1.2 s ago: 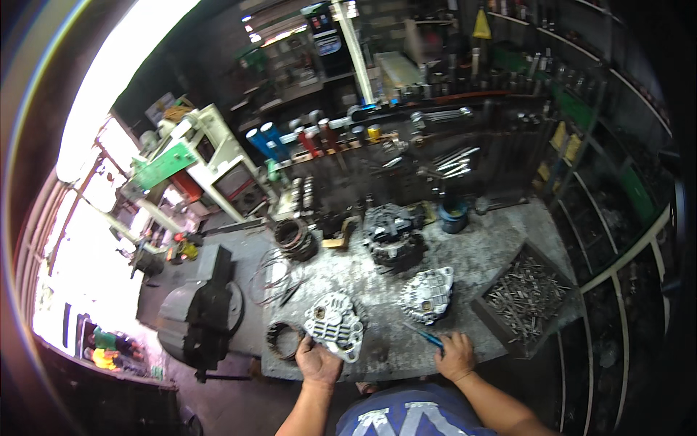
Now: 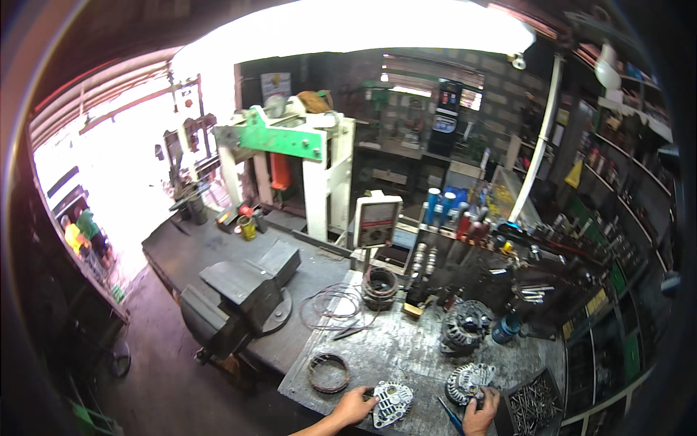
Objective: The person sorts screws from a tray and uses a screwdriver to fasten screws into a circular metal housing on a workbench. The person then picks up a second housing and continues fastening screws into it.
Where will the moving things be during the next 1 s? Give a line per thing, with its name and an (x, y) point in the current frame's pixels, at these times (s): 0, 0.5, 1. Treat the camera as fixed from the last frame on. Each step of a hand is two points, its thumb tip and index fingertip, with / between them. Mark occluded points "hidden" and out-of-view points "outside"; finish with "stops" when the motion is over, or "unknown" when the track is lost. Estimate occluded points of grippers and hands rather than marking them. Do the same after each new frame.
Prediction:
left hand: (379, 398)/(371, 389) (356, 402)/(352, 392) (340, 412)/(333, 401)
right hand: (470, 400)/(483, 389) (455, 389)/(466, 376) (403, 404)/(401, 392)

